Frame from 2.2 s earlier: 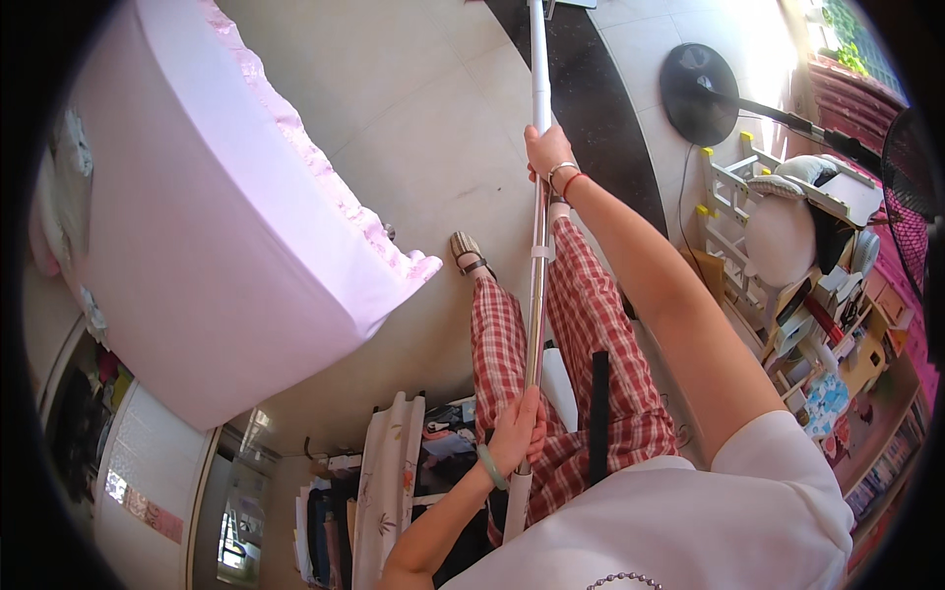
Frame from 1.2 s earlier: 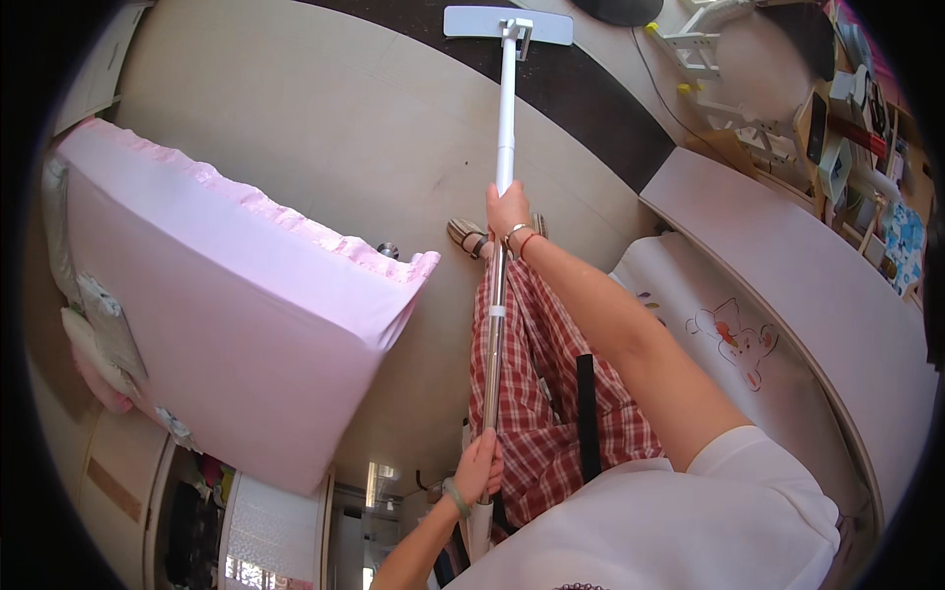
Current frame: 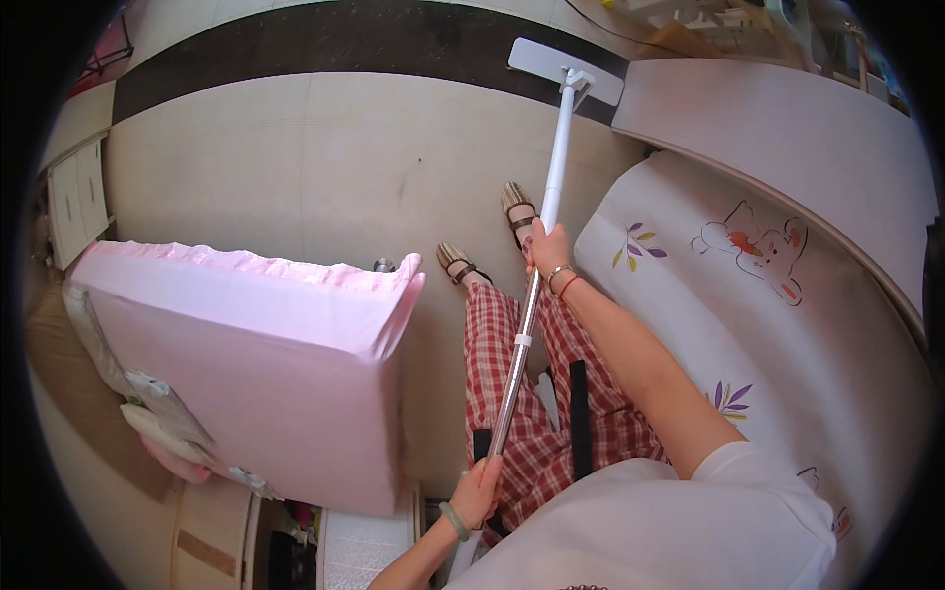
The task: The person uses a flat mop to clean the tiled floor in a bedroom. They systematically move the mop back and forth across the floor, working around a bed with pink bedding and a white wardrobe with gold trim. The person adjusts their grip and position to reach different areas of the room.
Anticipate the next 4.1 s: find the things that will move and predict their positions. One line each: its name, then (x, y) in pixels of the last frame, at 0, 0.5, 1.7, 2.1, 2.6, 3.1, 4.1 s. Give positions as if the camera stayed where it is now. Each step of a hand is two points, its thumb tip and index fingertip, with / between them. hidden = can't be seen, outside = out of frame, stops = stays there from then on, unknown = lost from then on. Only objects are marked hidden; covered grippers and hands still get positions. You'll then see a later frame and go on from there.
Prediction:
white flat mop with metal pole: (549, 214) (474, 319) (489, 277) (492, 257) (536, 205) (541, 278) (577, 363)
left hand: (496, 462)/(497, 484) (433, 544)/(441, 553) (476, 514)/(484, 531) (501, 508)/(510, 526) (524, 466)/(528, 488) (533, 528)/(542, 542) (577, 89)/(577, 86)
right hand: (534, 222)/(539, 235) (449, 341)/(455, 351) (465, 281)/(476, 286) (475, 263)/(488, 274) (527, 214)/(539, 225) (530, 279)/(534, 288) (610, 81)/(606, 86)

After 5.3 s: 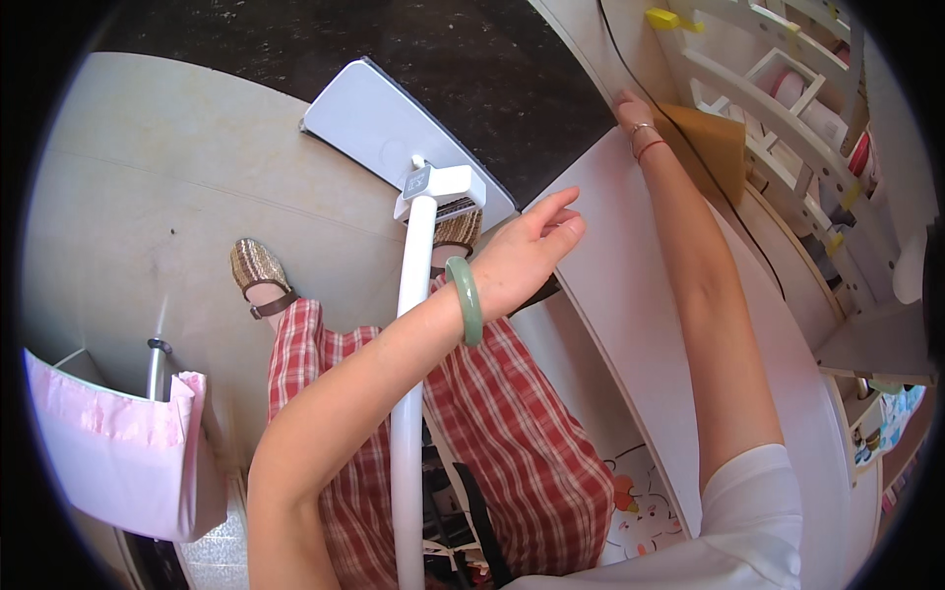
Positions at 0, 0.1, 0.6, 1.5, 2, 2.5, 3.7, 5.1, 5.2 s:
white flat mop with metal pole: (406, 472) (406, 472) (406, 472) (391, 331) (405, 279) (248, 354) (323, 434) (290, 387) (276, 335)
left hand: (580, 219)/(571, 197) (555, 229)/(554, 207) (376, 416)/(364, 379) outside outside outside outside outside outside
right hand: (613, 100)/(614, 94) (608, 98)/(604, 97) (445, 210)/(451, 215) (379, 506)/(378, 509) (402, 495)/(397, 490) (258, 539)/(264, 535) (300, 544)/(310, 542) (271, 541)/(282, 536) (250, 520)/(260, 517)

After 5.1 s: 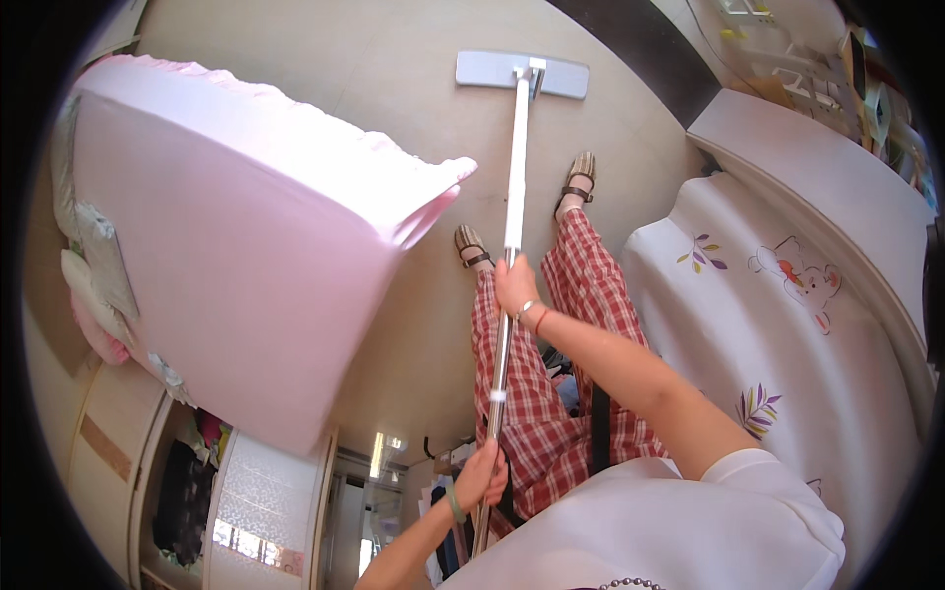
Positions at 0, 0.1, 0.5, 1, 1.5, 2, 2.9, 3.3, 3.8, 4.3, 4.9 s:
white flat mop with metal pole: (514, 235) (539, 169) (589, 109) (484, 312) (622, 159) (667, 159) (639, 262) (615, 273) (485, 346) (601, 281) (607, 287)
left hand: (491, 439)/(501, 466) (507, 382)/(516, 414) (549, 311)/(554, 339) (438, 482)/(444, 501) (561, 336)/(557, 364) (609, 309)/(599, 336) (568, 396)/(557, 416) (532, 404)/(522, 422) (419, 478)/(416, 494) (520, 400)/(508, 418) (516, 401)/(508, 413)
right hand: (500, 258)/(507, 268) (521, 192)/(524, 204) (569, 129)/(566, 146) (468, 323)/(473, 330) (594, 170)/(591, 180) (636, 161)/(633, 171) (616, 264)/(613, 273) (591, 272)/(584, 281) (469, 349)/(470, 355) (582, 279)/(576, 289) (589, 280)/(584, 283)

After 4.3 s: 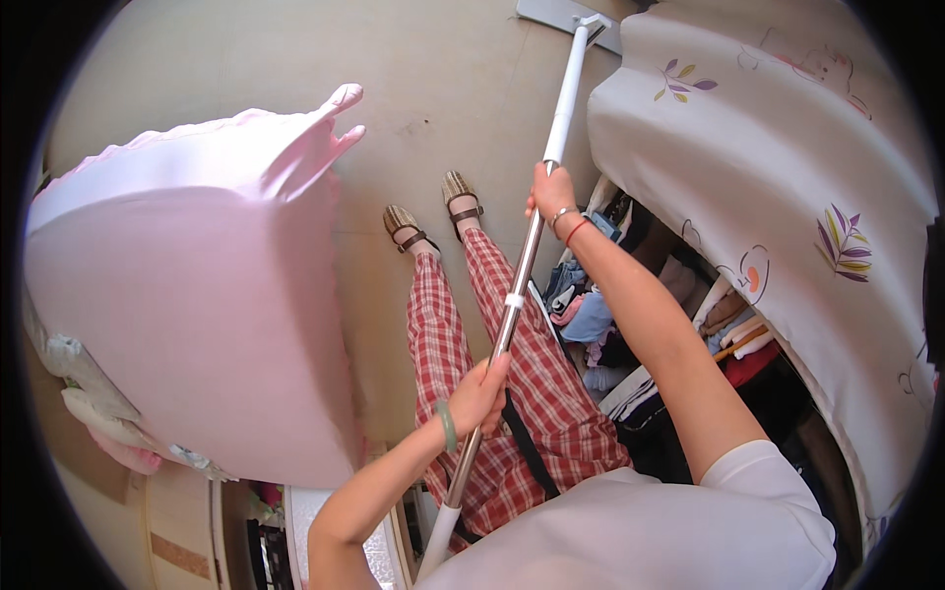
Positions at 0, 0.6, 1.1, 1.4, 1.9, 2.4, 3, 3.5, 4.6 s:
white flat mop with metal pole: (555, 149) (566, 153) (451, 307) (490, 294) (554, 265) (500, 293) (496, 309) (441, 310) (405, 359)
left hand: (506, 356)/(500, 386) (498, 360)/(494, 381) (412, 493)/(419, 515) (448, 477)/(449, 500) (484, 421)/(477, 448) (423, 476)/(423, 493) (443, 497)/(439, 509) (419, 513)/(431, 525) (432, 484)/(443, 494)
right hand: (537, 166)/(535, 182) (546, 165)/(543, 172) (438, 311)/(441, 324) (475, 301)/(478, 312) (533, 267)/(527, 281) (472, 290)/(465, 306) (472, 308)/(467, 318) (416, 311)/(413, 315) (403, 356)/(411, 356)

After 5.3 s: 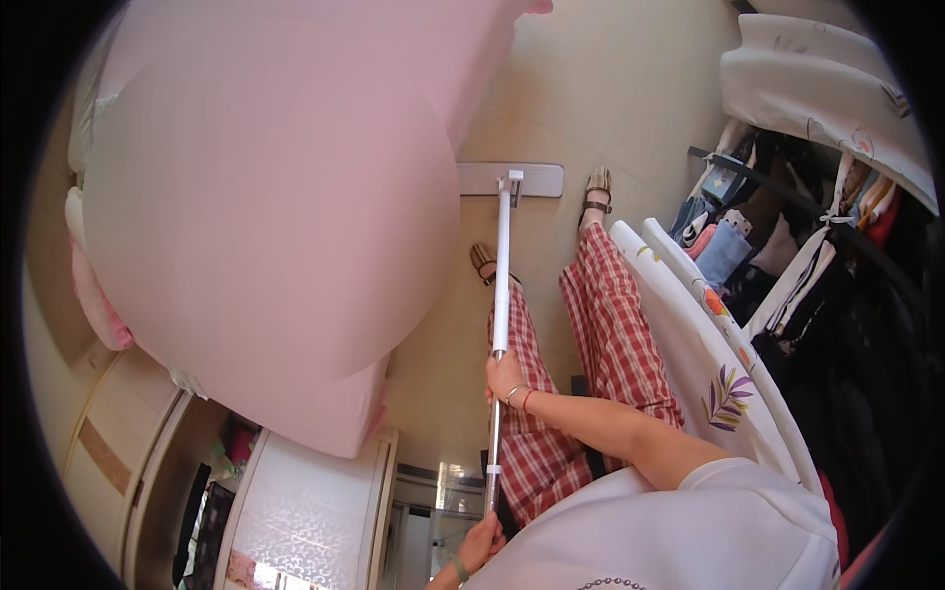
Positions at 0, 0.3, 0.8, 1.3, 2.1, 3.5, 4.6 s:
white flat mop with metal pole: (501, 338) (576, 183) (582, 139) (519, 326) (637, 99) (589, 156) (589, 156)
left hand: (489, 514)/(498, 532) (546, 394)/(547, 424) (544, 342)/(555, 374) (493, 511)/(503, 535) (597, 293)/(604, 337) (538, 60)/(543, 67) (559, 98)/(551, 124)
right hand: (490, 357)/(500, 362) (556, 206)/(558, 218) (555, 162)/(560, 173) (501, 345)/(511, 351) (596, 123)/(596, 135) (519, 36)/(515, 34) (580, 109)/(579, 97)

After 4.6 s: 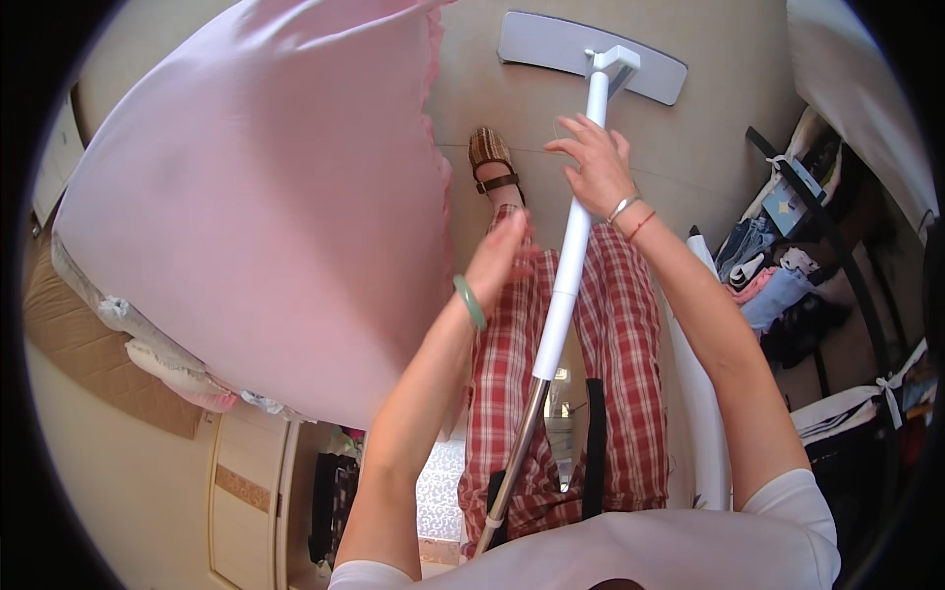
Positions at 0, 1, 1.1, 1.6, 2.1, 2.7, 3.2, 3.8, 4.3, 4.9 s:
white flat mop with metal pole: (549, 357) (632, 202) (608, 239) (537, 399) (580, 326) (700, 103) (557, 401) (601, 257) (507, 401) (515, 412)
left hand: (516, 210)/(525, 216) (571, 497)/(590, 487) (561, 496)/(583, 487) (524, 522)/(532, 531) (553, 496)/(556, 508) (626, 430)/(632, 442) (536, 531)/(543, 541) (563, 466)/(571, 473) (519, 509)/(529, 520) (529, 515)/(537, 528)
right hand: (566, 168)/(561, 145) (589, 177)/(594, 185) (577, 205)/(586, 211) (527, 393)/(540, 391) (566, 324)/(578, 324) (652, 77)/(645, 105) (545, 397)/(556, 401) (588, 222)/(592, 245) (500, 400)/(514, 402) (510, 410)/(522, 411)

